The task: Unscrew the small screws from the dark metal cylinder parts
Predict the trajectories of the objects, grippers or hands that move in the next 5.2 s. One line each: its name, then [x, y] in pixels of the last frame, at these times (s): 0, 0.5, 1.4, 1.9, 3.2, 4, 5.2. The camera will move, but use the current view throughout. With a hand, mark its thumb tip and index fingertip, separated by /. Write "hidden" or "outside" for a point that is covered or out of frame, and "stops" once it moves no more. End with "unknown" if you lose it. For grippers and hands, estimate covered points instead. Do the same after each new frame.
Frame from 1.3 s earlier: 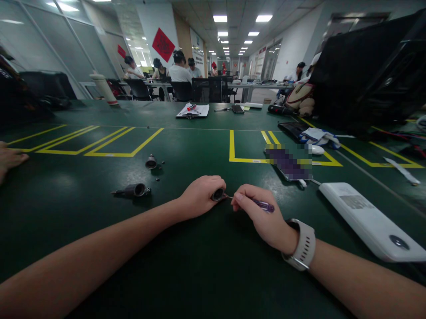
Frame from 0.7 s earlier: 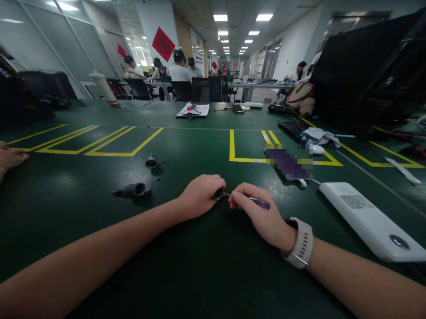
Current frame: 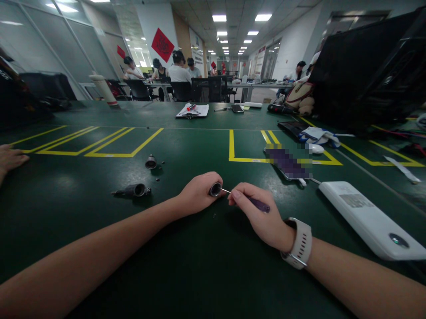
right hand: [233, 193]/[230, 205] [232, 190]/[229, 203] [235, 188]/[229, 198] [238, 185]/[232, 194] [242, 186]/[242, 200] [231, 193]/[226, 205] [235, 189]/[232, 202]

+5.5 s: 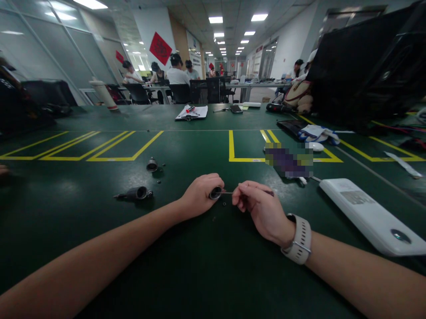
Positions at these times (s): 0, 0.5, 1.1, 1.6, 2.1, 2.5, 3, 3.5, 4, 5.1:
dark metal cylinder part: [215, 193] [216, 195] [217, 195] [217, 195] [217, 193] [216, 193] [216, 194] [204, 174] [196, 172] [213, 196]
purple-handled screwdriver: [250, 193] [250, 193] [253, 197] [251, 194] [252, 195] [253, 196] [254, 196] [239, 200] [220, 210] [256, 190]
left hand: [221, 192]/[220, 195] [218, 192]/[219, 196] [219, 193]/[220, 196] [220, 192]/[220, 197] [222, 192]/[220, 195] [223, 191]/[219, 194] [223, 192]/[221, 195] [220, 174]/[208, 173] [217, 173]/[201, 173] [215, 201]/[218, 185]
right hand: [239, 186]/[237, 198] [238, 186]/[236, 198] [236, 189]/[233, 201] [239, 186]/[238, 198] [242, 186]/[243, 201] [238, 187]/[239, 202] [240, 187]/[241, 203] [227, 200]/[222, 200] [216, 212]/[211, 215] [239, 188]/[240, 201]

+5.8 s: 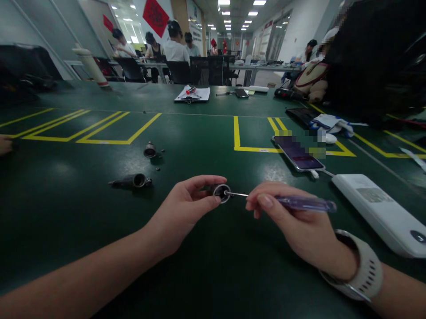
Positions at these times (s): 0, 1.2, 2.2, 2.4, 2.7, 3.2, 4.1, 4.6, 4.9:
dark metal cylinder part: [221, 193] [219, 203] [217, 188] [220, 189] [220, 190] [222, 198] [214, 192] [220, 187] [222, 188]
purple-handled screwdriver: [283, 201] [262, 259] [269, 188] [264, 185] [279, 181] [277, 221] [283, 197] [261, 187] [266, 189]
small dark screw: [231, 194] [231, 194] [231, 194] [231, 194] [231, 194] [231, 194] [231, 194] [231, 194] [235, 201]
left hand: [226, 199]/[226, 182] [227, 202]/[228, 192] [224, 194]/[220, 178] [225, 195]/[223, 179] [225, 194]/[224, 178] [227, 200]/[230, 184] [221, 192]/[222, 179] [223, 192]/[221, 176] [225, 190]/[223, 178]
right hand: [259, 200]/[249, 205] [235, 245]/[230, 247] [249, 184]/[248, 197] [253, 178]/[250, 191] [269, 175]/[260, 187] [247, 217]/[236, 217] [260, 192]/[250, 200] [251, 182]/[243, 190] [250, 182]/[245, 197]

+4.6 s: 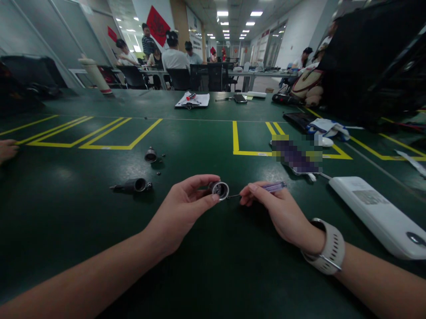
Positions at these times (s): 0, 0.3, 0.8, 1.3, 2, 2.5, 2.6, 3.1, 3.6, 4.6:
dark metal cylinder part: [220, 191] [221, 192] [219, 190] [224, 197] [219, 203] [218, 192] [218, 189] [218, 167] stops
purple-handled screwdriver: [260, 191] [264, 193] [287, 189] [269, 234] [261, 245] [277, 231] [277, 215] [263, 167] [252, 175] [250, 176]
small dark screw: [228, 198] [234, 204] [234, 189] hidden hidden hidden hidden hidden hidden hidden
left hand: [222, 196]/[220, 180] [224, 194]/[222, 181] [221, 192]/[222, 178] [226, 200]/[227, 184] [223, 201]/[231, 191] [225, 202]/[228, 180] [225, 205]/[228, 179] [225, 174]/[219, 164] [231, 168]/[222, 171] [229, 169]/[223, 172]
right hand: [249, 185]/[242, 194] [248, 185]/[244, 200] [277, 181]/[263, 194] [245, 229]/[230, 223] [238, 237]/[225, 238] [252, 223]/[236, 221] [256, 209]/[242, 212] [253, 165]/[254, 166] [251, 171]/[242, 171] [250, 173]/[240, 176]

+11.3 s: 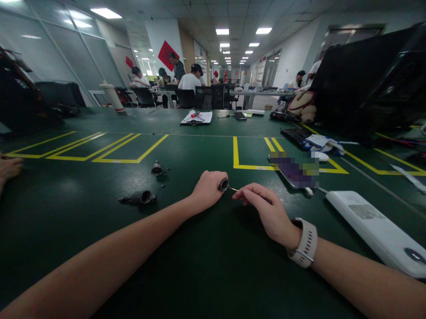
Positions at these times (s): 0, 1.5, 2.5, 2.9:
right hand: [245, 190]/[235, 197] [254, 185]/[246, 191] [251, 191]/[246, 203] [251, 192]/[244, 205]

